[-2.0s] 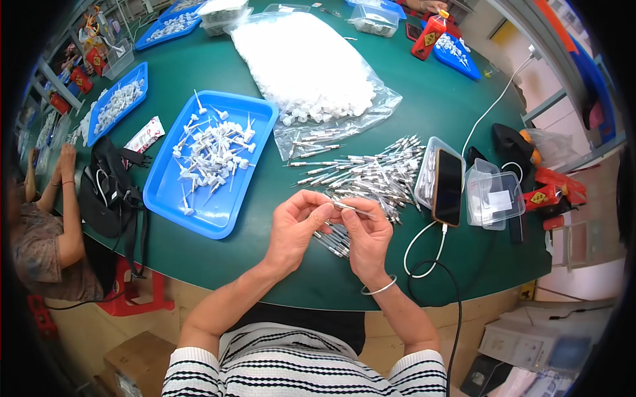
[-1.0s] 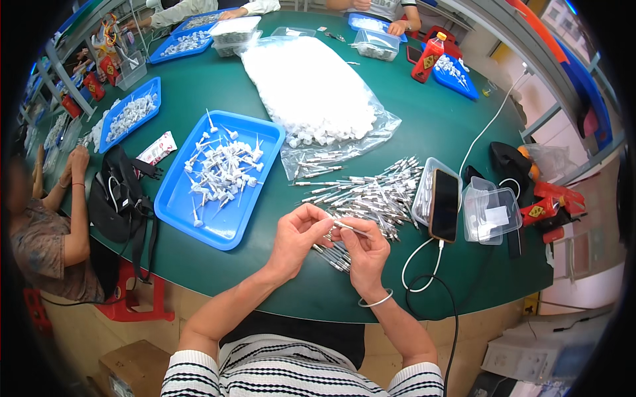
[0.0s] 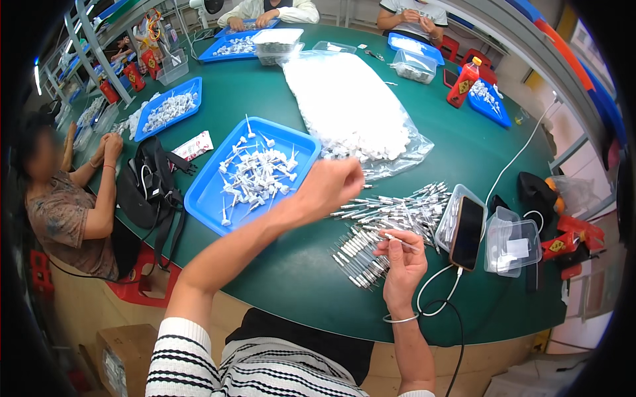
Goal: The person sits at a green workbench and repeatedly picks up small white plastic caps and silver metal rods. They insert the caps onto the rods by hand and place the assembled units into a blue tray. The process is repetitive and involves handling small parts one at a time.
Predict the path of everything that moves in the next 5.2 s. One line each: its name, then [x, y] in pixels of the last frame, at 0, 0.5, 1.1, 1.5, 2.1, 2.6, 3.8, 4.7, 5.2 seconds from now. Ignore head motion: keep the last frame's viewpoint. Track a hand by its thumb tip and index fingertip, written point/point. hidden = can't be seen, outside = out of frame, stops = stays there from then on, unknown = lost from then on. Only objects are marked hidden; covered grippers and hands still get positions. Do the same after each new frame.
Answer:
silver metal rod: [401, 242] [379, 226] [368, 233] [375, 235] [372, 235] [368, 238] [363, 239] stops
left hand: [358, 183]/[354, 178] [342, 233]/[351, 222] [338, 231]/[349, 220] [334, 227]/[346, 217] [337, 227]/[348, 223] [337, 228]/[347, 224] [337, 230]/[347, 228] stops
right hand: [395, 240]/[393, 233] [377, 225]/[374, 217] [360, 234]/[356, 226] [366, 236]/[365, 229] [360, 236]/[361, 231] [356, 238]/[360, 233] [353, 240]/[359, 235] [356, 243]/[360, 240] [352, 245]/[355, 237]

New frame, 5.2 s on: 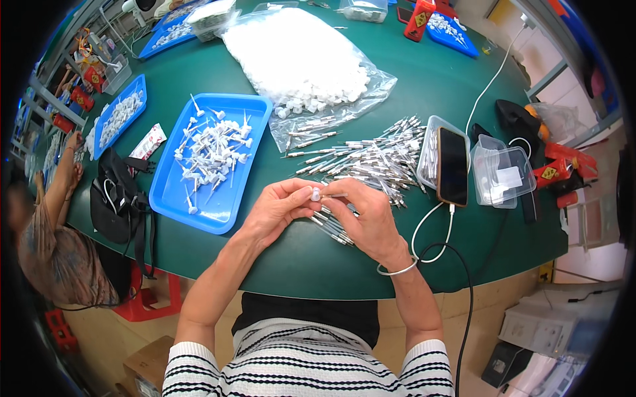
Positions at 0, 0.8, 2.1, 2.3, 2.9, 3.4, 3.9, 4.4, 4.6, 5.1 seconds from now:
silver metal rod: [334, 196] [337, 189] [332, 197] [329, 196] [325, 199] [325, 198] [324, 208] [323, 209] [323, 209] [330, 193]
left hand: [308, 188]/[320, 186] [309, 188]/[315, 185] [310, 197]/[314, 182] [309, 194]/[312, 178] [310, 198]/[313, 187] [312, 200]/[310, 187] [315, 213]/[315, 199] [313, 210]/[316, 195] [312, 211]/[317, 195] [314, 206]/[307, 189]
right hand: [327, 202]/[328, 192] [329, 195]/[331, 189] [329, 199]/[330, 194] [325, 200]/[331, 198] [325, 202]/[332, 203] [322, 202]/[326, 201] [324, 208]/[319, 209] [323, 208]/[315, 208] [322, 210]/[314, 209] [324, 201]/[326, 190]

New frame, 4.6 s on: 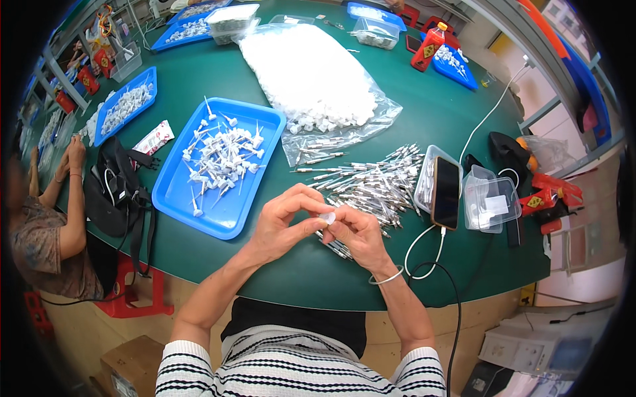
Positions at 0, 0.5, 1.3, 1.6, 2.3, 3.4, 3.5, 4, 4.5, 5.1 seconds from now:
silver metal rod: [331, 223] [337, 210] [335, 215] [333, 216] [325, 224] [333, 219] [332, 219] [336, 224] hidden hidden
white plastic cap: [328, 217] [328, 205] [323, 212] [321, 214] [317, 222] [325, 216] [324, 217] [321, 219] [266, 211] [205, 201]
left hand: [321, 224]/[328, 211] [322, 220]/[317, 204] [312, 204]/[311, 203] [315, 214]/[313, 211] [311, 216]/[308, 220] [313, 214]/[308, 216] [313, 215]/[309, 216] [315, 209]/[313, 222] [222, 179]/[211, 180] [312, 173]/[310, 174]
right hand: [330, 224]/[322, 223] [331, 216]/[334, 206] [328, 218]/[332, 209] [330, 218]/[330, 209] [322, 225]/[324, 219] [326, 221]/[331, 215] [326, 222]/[331, 216] [322, 226]/[327, 219] [362, 190]/[359, 184] [358, 194]/[355, 188]

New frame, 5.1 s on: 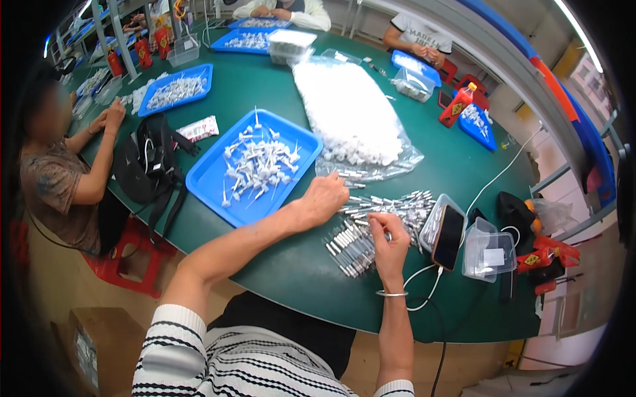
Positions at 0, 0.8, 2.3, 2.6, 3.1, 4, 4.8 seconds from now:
silver metal rod: hidden [376, 223] [372, 230] [372, 230] [392, 225] [389, 227] [385, 227]
left hand: [337, 198]/[334, 198] [360, 228]/[360, 220] [351, 218]/[349, 221] [344, 211]/[342, 214] [339, 158]/[344, 155] [347, 218]/[350, 210] [341, 217]/[348, 215]
right hand: [374, 222]/[373, 216] [372, 226]/[373, 216] [361, 231]/[362, 222] [364, 229]/[364, 222] [380, 223]/[379, 218] [379, 225]/[378, 219] [370, 227]/[369, 226]

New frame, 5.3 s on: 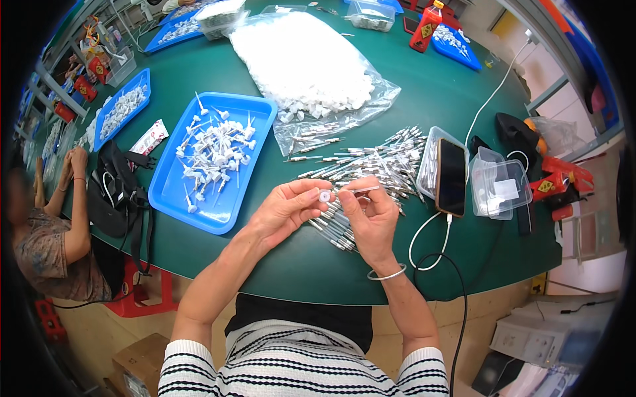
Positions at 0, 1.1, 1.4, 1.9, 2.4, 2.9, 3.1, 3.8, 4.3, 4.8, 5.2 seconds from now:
silver metal rod: [361, 190] [353, 195] [352, 196] [350, 196] [350, 196] stops

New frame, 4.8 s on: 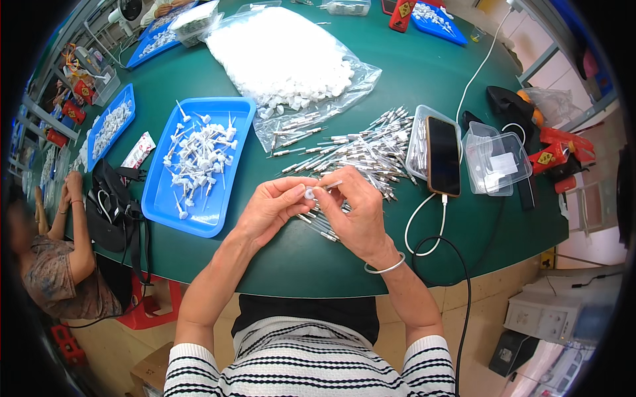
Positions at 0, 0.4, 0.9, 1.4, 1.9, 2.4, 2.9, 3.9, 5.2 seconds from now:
silver metal rod: [330, 185] [328, 187] [329, 184] [328, 184] [328, 185] [325, 187] [335, 186] [321, 194] [322, 189]
left hand: [300, 187]/[313, 181] [303, 187]/[313, 182] [304, 188]/[313, 182] [304, 188]/[314, 182] [303, 188]/[314, 181] [303, 187]/[313, 180] [301, 185]/[307, 173] [305, 196]/[307, 185] [307, 199]/[304, 177]

